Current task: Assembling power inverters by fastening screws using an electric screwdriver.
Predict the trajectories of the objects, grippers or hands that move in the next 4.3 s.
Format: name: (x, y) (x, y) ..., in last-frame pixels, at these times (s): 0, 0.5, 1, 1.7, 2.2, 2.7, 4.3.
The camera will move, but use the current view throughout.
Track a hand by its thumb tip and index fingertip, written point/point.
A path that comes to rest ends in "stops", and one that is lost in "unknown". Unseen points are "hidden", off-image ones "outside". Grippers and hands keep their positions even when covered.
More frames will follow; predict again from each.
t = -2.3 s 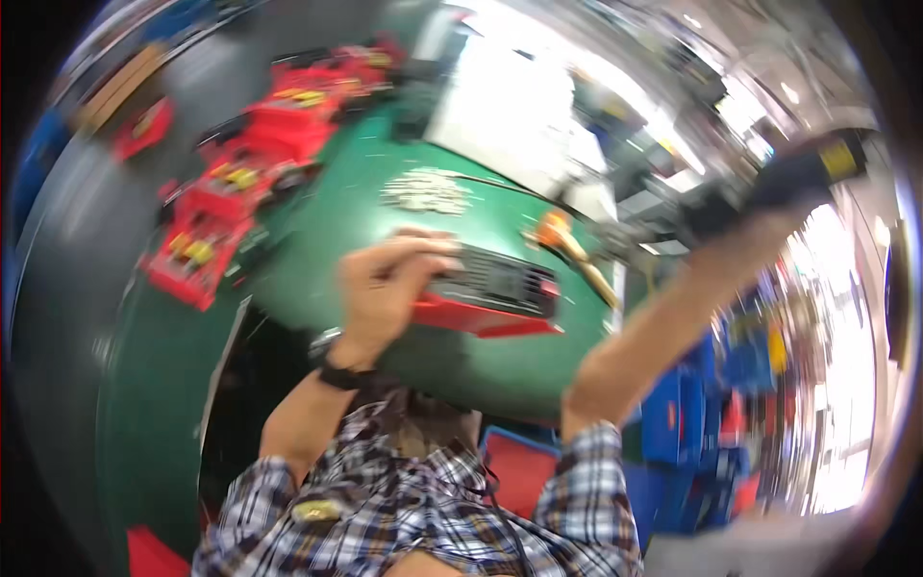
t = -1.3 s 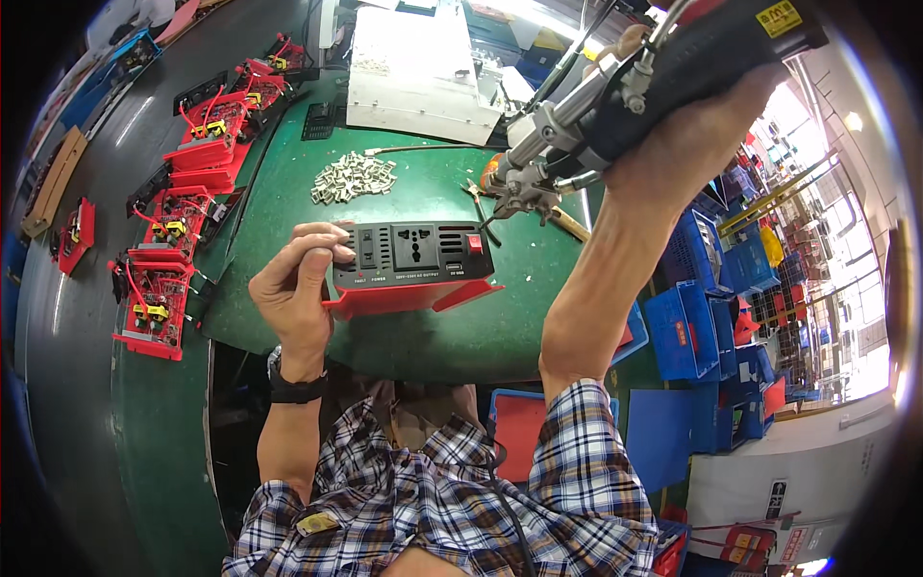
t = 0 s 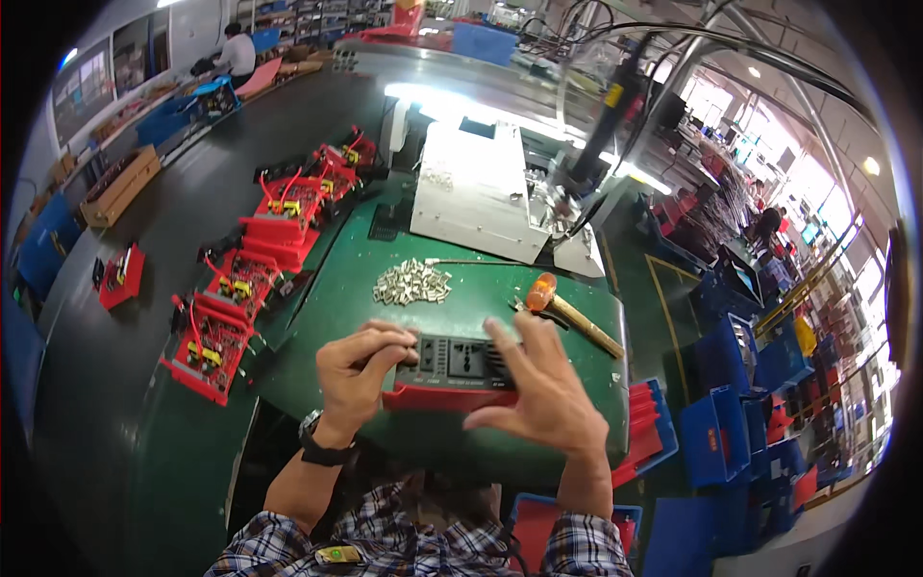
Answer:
red power inverter with black socket panel: (450, 371) (466, 380) (446, 382) (459, 385) (457, 384) (459, 368) (454, 398)
small flat metal strip: hidden (557, 364) (557, 364) hidden hidden (518, 371) hidden
left hand: (392, 347)/(405, 344) (396, 116)/(406, 118) (364, 134)/(370, 137) (436, 414)/(433, 363) (456, 417)/(438, 341) (444, 391)/(420, 319) (458, 431)/(427, 355)
right hand: (467, 410)/(498, 313) (449, 423)/(472, 349) (459, 420)/(477, 340) (474, 420)/(495, 354) (470, 422)/(498, 353) (521, 365)/(524, 347) (546, 435)/(536, 421)

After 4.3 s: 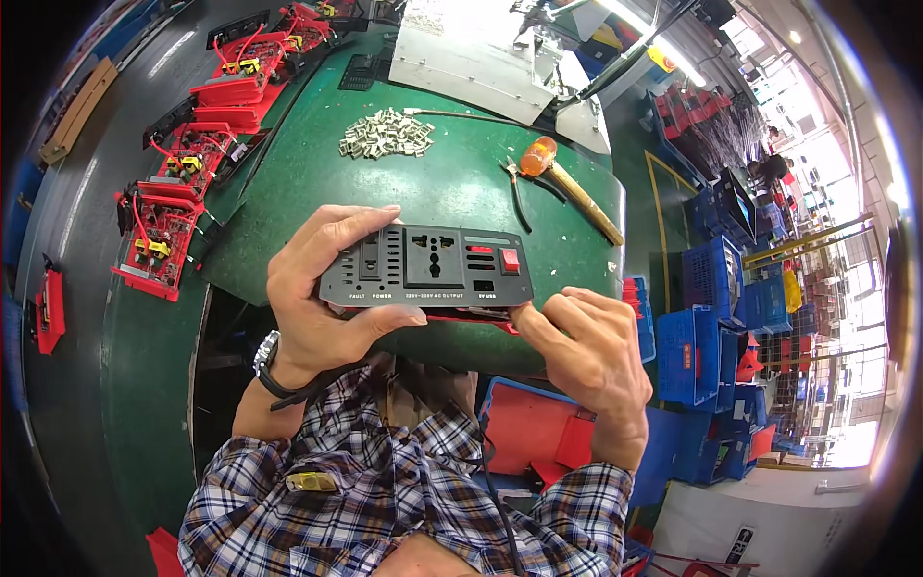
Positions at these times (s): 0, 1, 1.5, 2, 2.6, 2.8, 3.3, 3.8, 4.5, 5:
red power inverter with black socket panel: (425, 274) (427, 301) (421, 313) (427, 289) (430, 242) (431, 234) (437, 224) (440, 227) (439, 239) (427, 236)
small flat metal strip: hidden (515, 238) (502, 229) (485, 219) hidden hidden hidden hidden hidden hidden
left hand: (429, 319)/(391, 214) (419, 354)/(376, 247) (417, 405)/(374, 286) (424, 351)/(382, 239) (424, 275)/(390, 189) (426, 264)/(396, 182) (426, 254)/(402, 174) (441, 254)/(402, 176) (423, 259)/(407, 181) (427, 289)/(391, 162)
right hand: (537, 330)/(528, 311) (515, 247)/(512, 235) (408, 159)/(427, 155) (446, 180)/(452, 178) (503, 298)/(506, 281) (500, 280)/(499, 271) (499, 259)/(494, 252) (507, 269)/(496, 259) (512, 304)/(552, 219) (473, 283)/(469, 191)

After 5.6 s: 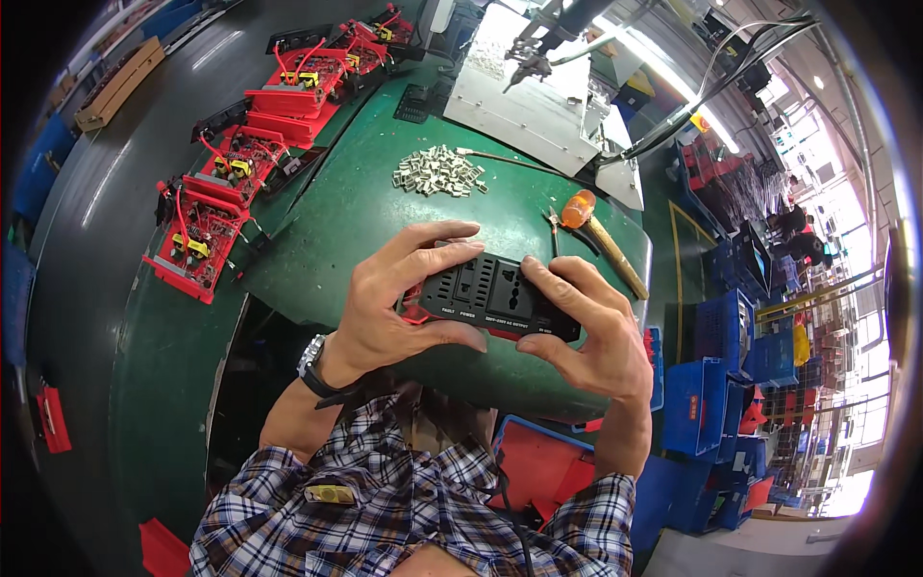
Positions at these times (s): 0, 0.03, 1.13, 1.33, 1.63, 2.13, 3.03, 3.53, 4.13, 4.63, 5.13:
red power inverter with black socket panel: (493, 296) (493, 296) (504, 295) (500, 295) (516, 305) (508, 285) (506, 278) (511, 294) (508, 290) stops
black hanging electric screwdriver: (567, 23) (567, 23) (567, 23) (567, 23) (567, 23) (708, 152) (765, 290) (803, 294) (783, 254) (785, 241) (787, 280)
left hand: (481, 351)/(478, 245) (480, 351)/(477, 245) (466, 344)/(506, 285) (472, 333)/(509, 286) (482, 337)/(516, 297) (478, 314)/(509, 268) (480, 304)/(508, 260) (476, 321)/(505, 279) (479, 322)/(506, 279) (479, 320)/(506, 278) (496, 298)/(479, 226)
right hand: (518, 352)/(526, 264) (517, 352)/(526, 264) (528, 349)/(540, 258) (528, 346)/(531, 256) (643, 1)/outside (739, 107)/(723, 99) (833, 272)/(826, 228) (869, 265)/(870, 216) (823, 220)/(829, 170) (794, 192)/(809, 162) unknown

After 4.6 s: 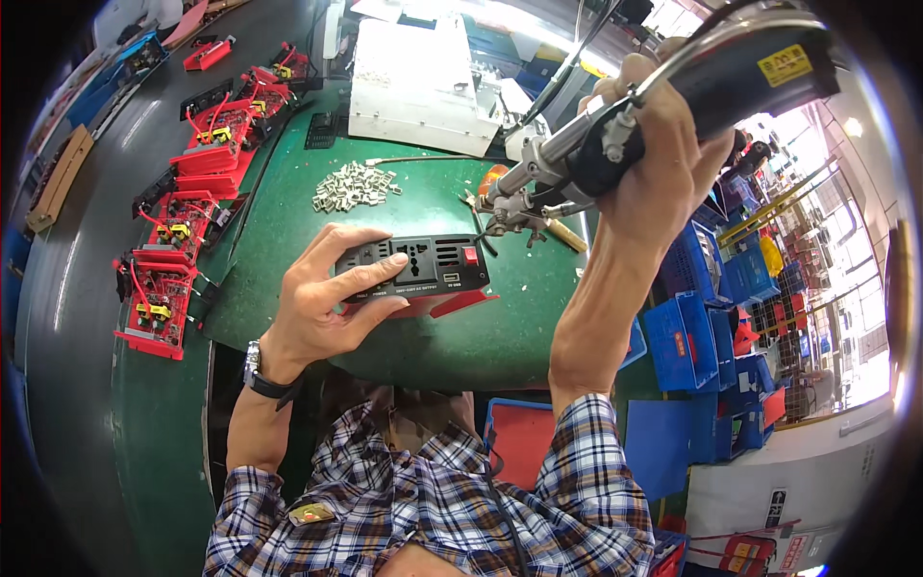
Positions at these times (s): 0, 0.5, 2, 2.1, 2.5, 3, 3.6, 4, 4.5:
red power inverter with black socket panel: (415, 271) (414, 268) (401, 278) (397, 276) (399, 280) (421, 283) (621, 363) (634, 355) hidden
black hanging electric screwdriver: (642, 130) (502, 135) (325, 128) (315, 133) (293, 149) hidden hidden hidden hidden
left hand: (397, 306)/(404, 261) (407, 283)/(373, 223) (426, 315)/(348, 214) (425, 314)/(348, 214) (422, 313)/(343, 216) (394, 327)/(336, 238) (597, 390)/(628, 385) (556, 388)/(588, 360) (535, 398)/(570, 372)
right hand: (649, 84)/(671, 54) (688, 2)/outside outside outside (453, 23)/outside (562, 139)/(559, 148) (618, 415)/(614, 393) (635, 361)/(630, 361) (610, 335)/(611, 344)

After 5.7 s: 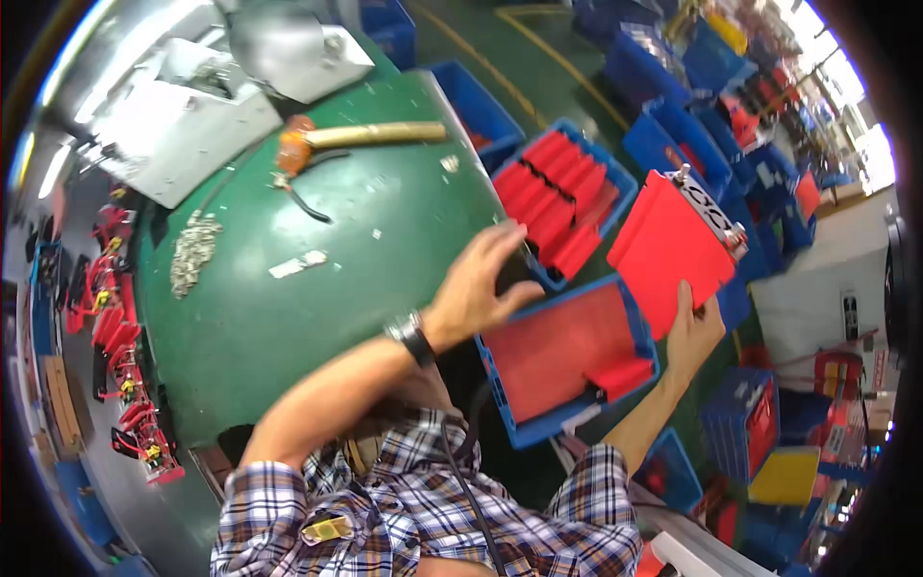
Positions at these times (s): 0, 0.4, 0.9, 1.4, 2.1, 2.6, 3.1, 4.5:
red power inverter with black socket panel: (674, 248) (306, 269) (216, 372) (204, 344) (196, 337) (186, 359) (180, 351) (183, 362)
black hanging electric screwdriver: hidden hidden (87, 81) (61, 134) hidden hidden hidden hidden
left hand: (535, 304)/(531, 237) (293, 363)/(238, 321) (231, 387)/(192, 347) (230, 373)/(183, 327) (223, 365)/(175, 326) (191, 365)/(156, 316) (160, 319)/(159, 312) (148, 322)/(151, 307)
right hand: (682, 287)/(689, 282) (406, 315)/(409, 281) unknown

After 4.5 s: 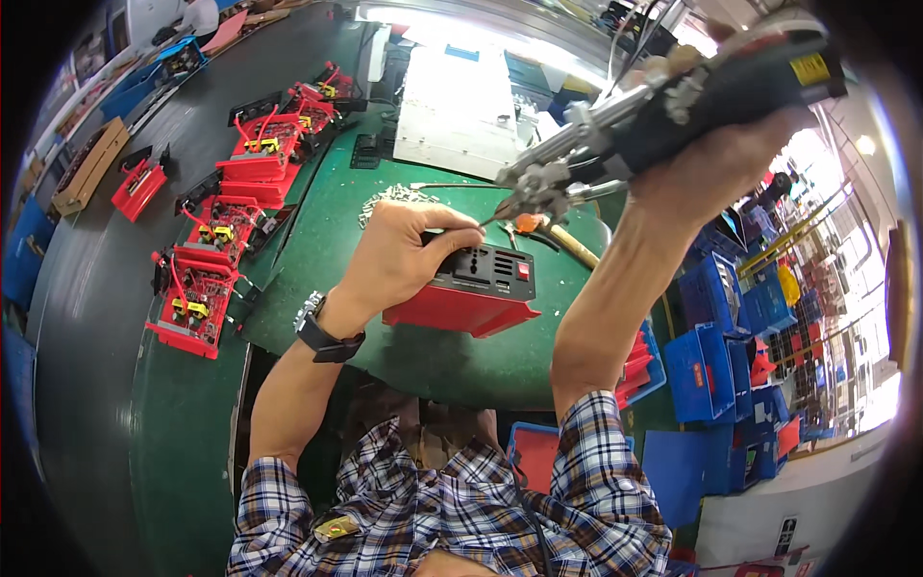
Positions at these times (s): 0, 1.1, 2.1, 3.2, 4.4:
black hanging electric screwdriver: (671, 123) (501, 59) (531, 56) (552, 90) (593, 59)
left hand: (468, 235)/(476, 229) (409, 204)/(428, 205) (411, 201)/(423, 202) (428, 208)/(436, 201) (419, 200)/(431, 195)
right hand: (822, 141)/(729, 26) outside (677, 8)/outside (715, 49)/outside (717, 59)/outside

